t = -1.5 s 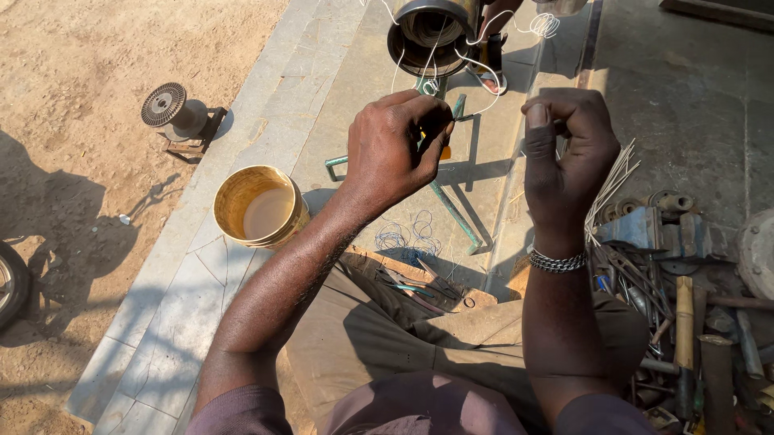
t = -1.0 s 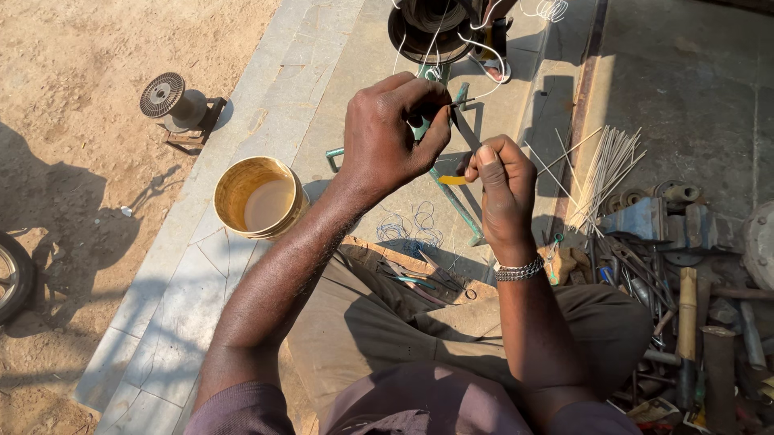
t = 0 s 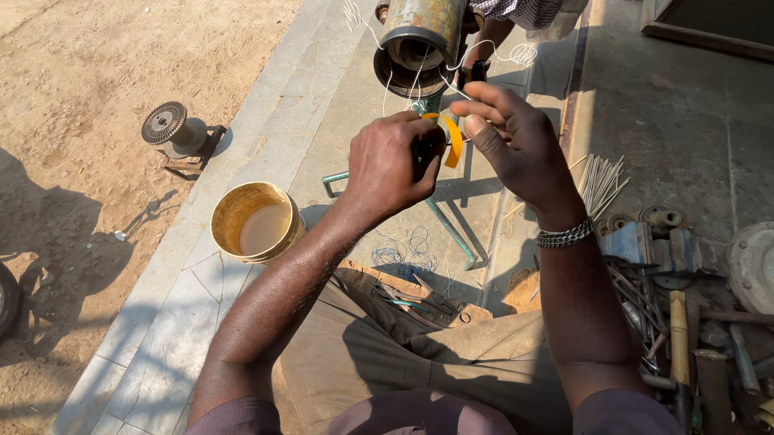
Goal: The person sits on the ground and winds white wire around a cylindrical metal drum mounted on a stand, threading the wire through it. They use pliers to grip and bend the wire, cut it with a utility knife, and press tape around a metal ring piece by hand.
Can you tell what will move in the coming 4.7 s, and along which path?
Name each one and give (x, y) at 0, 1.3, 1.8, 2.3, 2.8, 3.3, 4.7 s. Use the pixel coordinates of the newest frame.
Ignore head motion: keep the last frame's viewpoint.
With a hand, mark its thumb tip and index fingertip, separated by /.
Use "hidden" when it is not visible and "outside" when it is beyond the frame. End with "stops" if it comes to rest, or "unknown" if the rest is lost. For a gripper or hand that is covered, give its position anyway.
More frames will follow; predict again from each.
yellow-backed abrasive strip: (453, 139) (480, 182) (487, 187) (495, 193) (454, 126) (457, 148) (447, 188)
white motor lead wire: (466, 97) (463, 95) (484, 114) (483, 107) (456, 88) (476, 107) (473, 110)
right hand: (475, 120)/(469, 107) (453, 119)/(447, 128) (455, 161)/(438, 150) (520, 203)/(506, 210) (469, 124)/(470, 111) (445, 165)/(442, 157) (495, 128)/(489, 125)

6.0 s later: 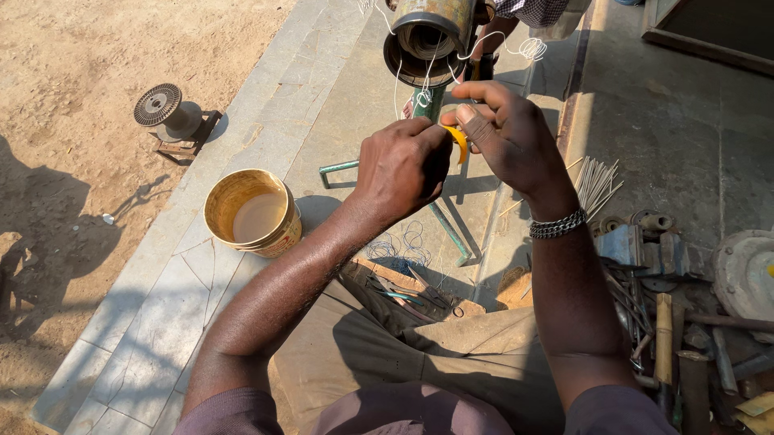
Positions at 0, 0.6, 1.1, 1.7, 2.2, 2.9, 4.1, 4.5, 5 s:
yellow-backed abrasive strip: (460, 141) (461, 201) (485, 127) (461, 160) (444, 185) (486, 198) (439, 178) (437, 174) (454, 186)
white motor lead wire: (457, 80) (473, 110) (463, 91) (474, 103) (471, 108) (466, 116) (469, 108) stops
left hand: (445, 152)/(443, 140) (437, 147)/(435, 142) (442, 155)/(441, 141) (449, 147)/(446, 143) (464, 132)/(463, 122) (434, 147)/(434, 140) (449, 139)/(445, 144) (449, 144)/(438, 129) (457, 142)/(446, 133)
right hand: (474, 108)/(468, 103) (479, 180)/(467, 192) (464, 121)/(460, 130) (472, 150)/(458, 140) unknown

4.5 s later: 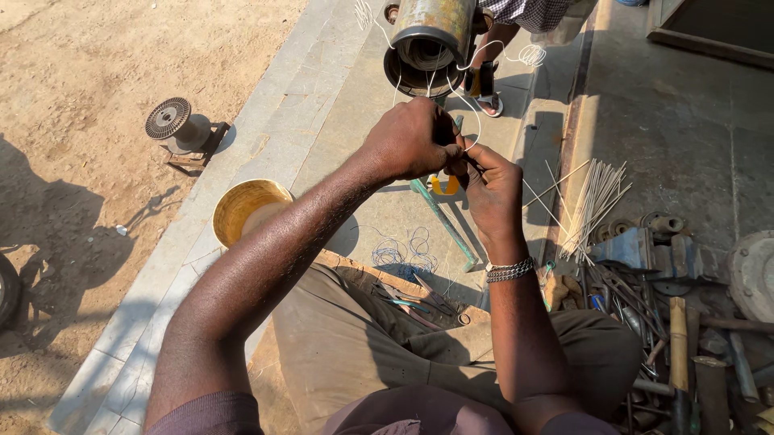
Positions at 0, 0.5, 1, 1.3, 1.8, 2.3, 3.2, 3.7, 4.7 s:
yellow-backed abrasive strip: (444, 185) (462, 196) (458, 274) (445, 291) (431, 308) (406, 303) (409, 287) stops
white motor lead wire: (478, 118) (480, 118) (480, 112) (473, 118) (473, 121) (481, 120) (459, 92) (475, 102) (473, 95)
short black wire: hidden hidden hidden hidden hidden (453, 152) (425, 158) (433, 159) (444, 146)
left hand: (456, 153)/(444, 138) (464, 152)/(453, 142) (463, 141)/(453, 141) (459, 151)/(452, 150) (464, 156)/(453, 160) (439, 154)/(449, 135) (410, 165)/(412, 155) (433, 161)/(418, 157) (450, 97)/(444, 61)
right hand: (457, 158)/(453, 138) (469, 155)/(477, 162) (454, 253)/(461, 260) (459, 257)/(464, 258) (427, 288)/(425, 285) (414, 318)/(405, 304) (448, 149)/(442, 151) (451, 162)/(460, 154) (511, 145)/(531, 115)

